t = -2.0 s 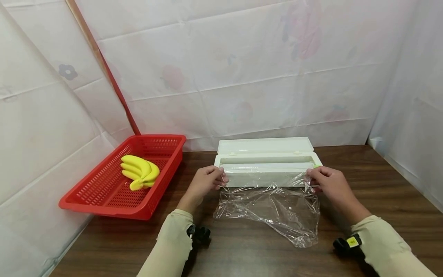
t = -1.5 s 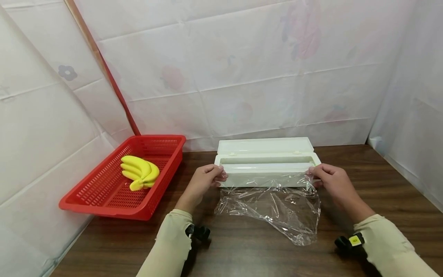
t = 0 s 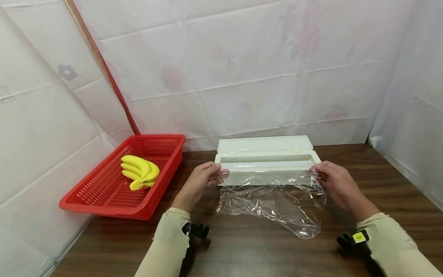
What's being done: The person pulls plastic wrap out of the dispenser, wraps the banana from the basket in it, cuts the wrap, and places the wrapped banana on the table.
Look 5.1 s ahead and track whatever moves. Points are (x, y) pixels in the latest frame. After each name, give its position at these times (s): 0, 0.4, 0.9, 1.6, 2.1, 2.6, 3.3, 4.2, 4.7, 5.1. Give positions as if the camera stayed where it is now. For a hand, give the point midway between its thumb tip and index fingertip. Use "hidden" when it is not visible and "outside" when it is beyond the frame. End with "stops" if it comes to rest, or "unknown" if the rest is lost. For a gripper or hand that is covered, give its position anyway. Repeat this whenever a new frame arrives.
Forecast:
clear plastic wrap sheet: (271, 197) (272, 198) (274, 202) (271, 209) (270, 208) (269, 205) (268, 201) (267, 198) (267, 199) (272, 203)
left hand: (216, 169) (216, 171) (216, 177) (218, 192) (218, 179) (220, 176) (220, 170) (215, 167) (214, 167) (216, 172)
right hand: (309, 169) (312, 170) (310, 172) (308, 191) (304, 182) (304, 174) (305, 169) (312, 168) (316, 168) (315, 170)

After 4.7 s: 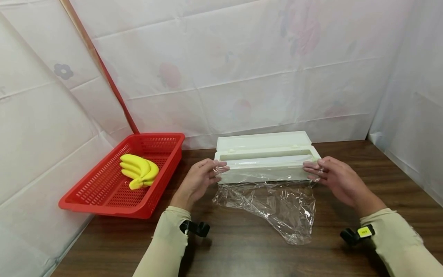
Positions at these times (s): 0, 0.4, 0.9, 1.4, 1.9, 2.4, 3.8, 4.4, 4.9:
clear plastic wrap sheet: (267, 197) (271, 202) (273, 205) (272, 212) (272, 212) (270, 212) (275, 213) (277, 214) (280, 214)
left hand: (213, 166) (215, 171) (221, 183) (221, 197) (224, 211) (222, 209) (240, 181) (280, 180) (299, 170)
right hand: (315, 166) (314, 168) (308, 175) (303, 186) (313, 176) (313, 156) (309, 161) stops

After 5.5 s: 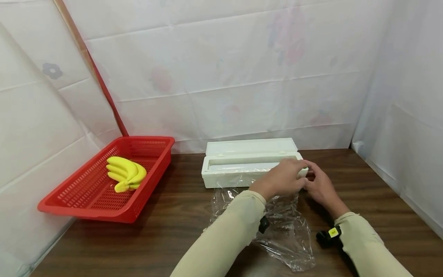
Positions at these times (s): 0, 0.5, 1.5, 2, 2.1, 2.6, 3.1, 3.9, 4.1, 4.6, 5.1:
clear plastic wrap sheet: (270, 219) (275, 219) (282, 221) (282, 221) (281, 221) (284, 221) (284, 220) (244, 206) (244, 207) (244, 205) (273, 219)
left hand: (301, 173) (307, 182) (302, 180) (299, 176) (299, 176) (298, 176) (298, 176) (296, 176) (295, 174) (291, 174) (288, 178)

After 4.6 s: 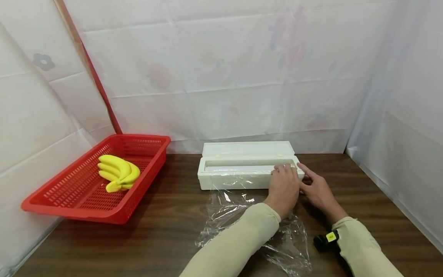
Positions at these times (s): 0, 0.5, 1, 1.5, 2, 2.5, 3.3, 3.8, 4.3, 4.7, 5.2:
clear plastic wrap sheet: (241, 208) (270, 222) (266, 220) (265, 220) (264, 221) (262, 221) (262, 220) stops
left hand: (289, 177) (285, 181) (283, 180) (284, 184) (281, 181) (277, 180) (275, 181) (272, 179) (269, 178) (270, 177) (272, 182)

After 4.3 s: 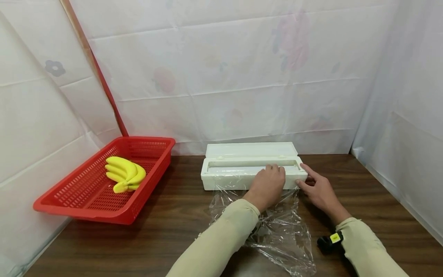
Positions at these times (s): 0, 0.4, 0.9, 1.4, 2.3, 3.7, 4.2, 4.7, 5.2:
green slide cutter tab: hidden hidden (278, 171) (270, 171) (259, 171) hidden hidden hidden hidden
left hand: (273, 178) (274, 177) (276, 183) (267, 182) (259, 180) (252, 179) (248, 180) (241, 177) (234, 176)

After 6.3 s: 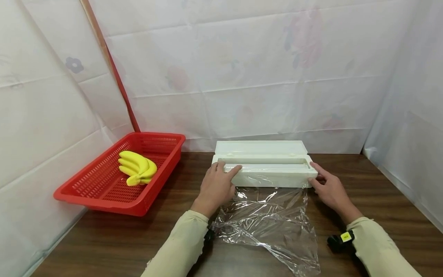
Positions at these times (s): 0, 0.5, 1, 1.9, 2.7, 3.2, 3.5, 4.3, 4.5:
clear plastic wrap sheet: (268, 219) (265, 218) (265, 218) (263, 220) (261, 227) (262, 229) (262, 231) stops
left hand: (230, 174) (225, 176) (215, 183) (219, 223) (216, 236) (218, 237) (218, 241) stops
right hand: (306, 169) (307, 168) (309, 168) (294, 231) (306, 275) (320, 276) outside (289, 226) (292, 226)

